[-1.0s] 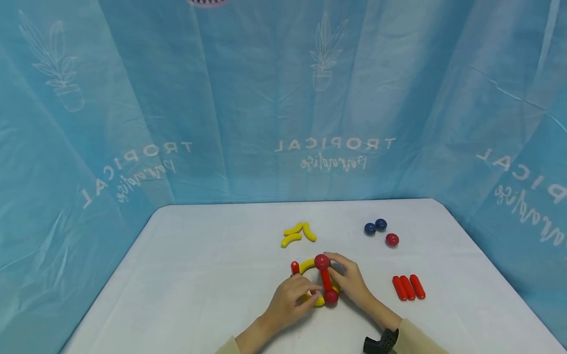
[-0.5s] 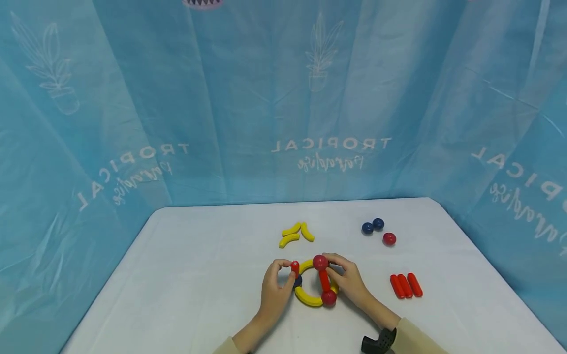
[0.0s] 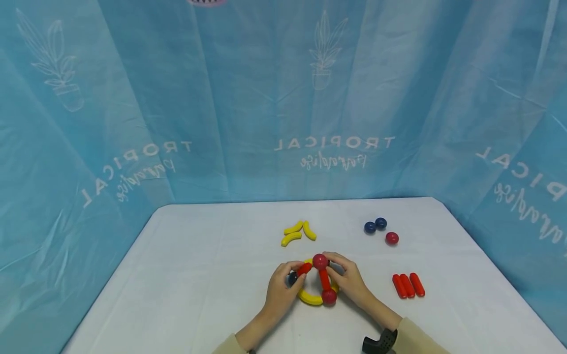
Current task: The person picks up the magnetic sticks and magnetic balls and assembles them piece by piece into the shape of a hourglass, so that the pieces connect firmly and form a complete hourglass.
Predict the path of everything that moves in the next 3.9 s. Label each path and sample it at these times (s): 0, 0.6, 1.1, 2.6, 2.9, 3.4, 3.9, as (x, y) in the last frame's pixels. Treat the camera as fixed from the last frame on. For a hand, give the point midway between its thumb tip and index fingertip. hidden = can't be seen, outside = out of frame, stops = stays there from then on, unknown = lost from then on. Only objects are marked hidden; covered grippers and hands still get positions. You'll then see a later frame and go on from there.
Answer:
red magnetic stick: (417, 284) (417, 284) (417, 284) (412, 272) (371, 253) (314, 242) (309, 247)
right hand: (315, 261) (313, 259) (307, 233) (402, 267) (363, 246) (308, 235) (302, 241)

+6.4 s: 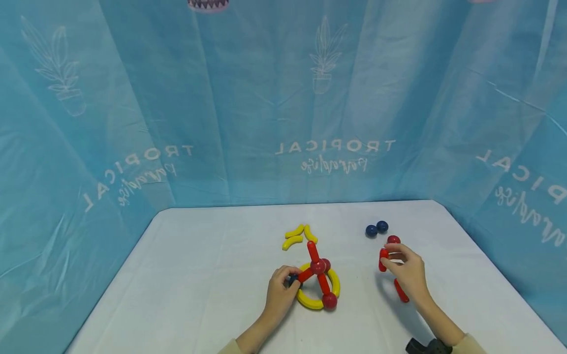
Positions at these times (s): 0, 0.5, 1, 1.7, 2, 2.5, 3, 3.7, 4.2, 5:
red magnetic stick: (383, 260) (330, 248) (326, 251) stops
red magnetic ball: (393, 241) (393, 241) (393, 241) (393, 241) (394, 241) (394, 240) (370, 223) (305, 234) (301, 239) (300, 239)
left hand: (295, 275) (295, 275) (295, 275) (294, 275) (295, 275) (298, 274) (300, 273) (301, 274) (299, 270) (294, 240)
right hand: (375, 251) (325, 240) (321, 244) (333, 231) (371, 227) (386, 237) (363, 220) (299, 231) (295, 234) (350, 216)

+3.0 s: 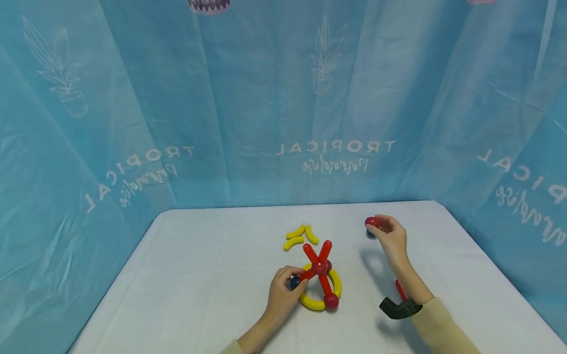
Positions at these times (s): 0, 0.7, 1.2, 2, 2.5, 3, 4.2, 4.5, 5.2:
red magnetic ball: (371, 223) (306, 234) (303, 239) (302, 239) (302, 239) (301, 239) (298, 244) stops
dark blue magnetic ball: (370, 234) (370, 234) (370, 234) (370, 234) (370, 234) (369, 235) (330, 237) stops
left hand: (302, 273) (302, 274) (300, 270) (296, 240) (295, 240) (295, 240) (296, 244) stops
right hand: (364, 220) (300, 231) (297, 234) (351, 216) (361, 224) (360, 231) (323, 233) (324, 224) (305, 239)

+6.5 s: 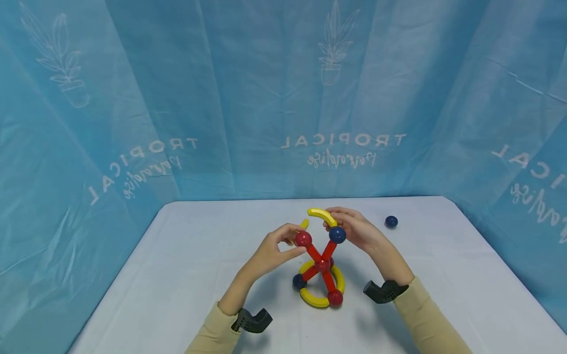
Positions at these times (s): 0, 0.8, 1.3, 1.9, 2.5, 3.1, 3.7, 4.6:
red magnetic stick: hidden hidden hidden hidden hidden (404, 289) (333, 256) (327, 263)
curved yellow magnetic stick: (323, 214) (321, 226) (321, 226) (309, 227) stops
right hand: (319, 213) (316, 219) (327, 226) (315, 221) (332, 221) (391, 276) (328, 252) (356, 235)

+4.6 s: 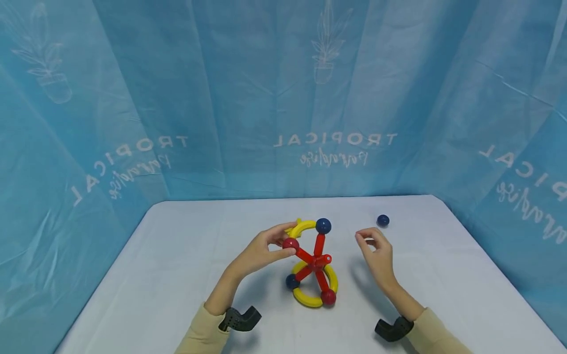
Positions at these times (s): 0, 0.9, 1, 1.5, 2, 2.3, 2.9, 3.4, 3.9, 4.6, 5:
dark blue magnetic ball: (383, 220) (370, 226) (365, 220) (335, 249) (330, 255) stops
curved yellow magnetic stick: hidden hidden hidden hidden hidden hidden hidden hidden (311, 237) (338, 233) (350, 231)
right hand: (349, 234) (361, 221) (355, 218) (325, 247) (318, 253) (319, 254) (308, 228) (288, 233) (311, 236) (331, 233) (341, 225)

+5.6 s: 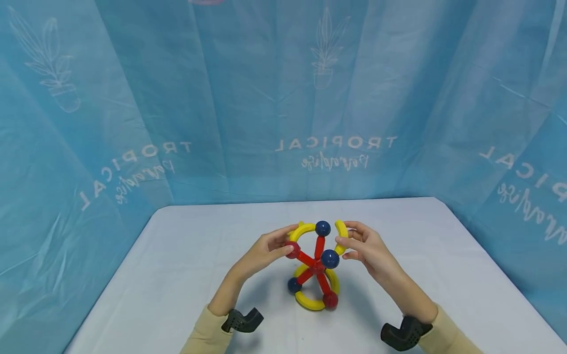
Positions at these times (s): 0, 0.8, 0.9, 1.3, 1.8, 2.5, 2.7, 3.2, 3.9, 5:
red magnetic stick: (321, 265) (327, 265) (327, 264) (329, 258) stops
red magnetic ball: (292, 250) (292, 252) (291, 252) (294, 260) (300, 268) stops
dark blue magnetic ball: (322, 228) (322, 228) (319, 228) (309, 228) (303, 230) stops
dark blue magnetic ball: (330, 259) (340, 262) (342, 260) (344, 250) (343, 242) stops
curved yellow magnetic stick: (302, 229) (299, 230) (299, 230) (294, 234) (290, 243) stops
curved yellow magnetic stick: (343, 236) (339, 237) (339, 237) (331, 230) (325, 227) stops
curved yellow magnetic stick: hidden hidden hidden (287, 232) (287, 232) (315, 238) (321, 240) (333, 243) (345, 244) (338, 265)
right hand: (334, 229) (330, 231) (329, 230) (321, 225) (313, 219) (297, 230) (299, 233) (333, 228) (340, 232) (334, 245)

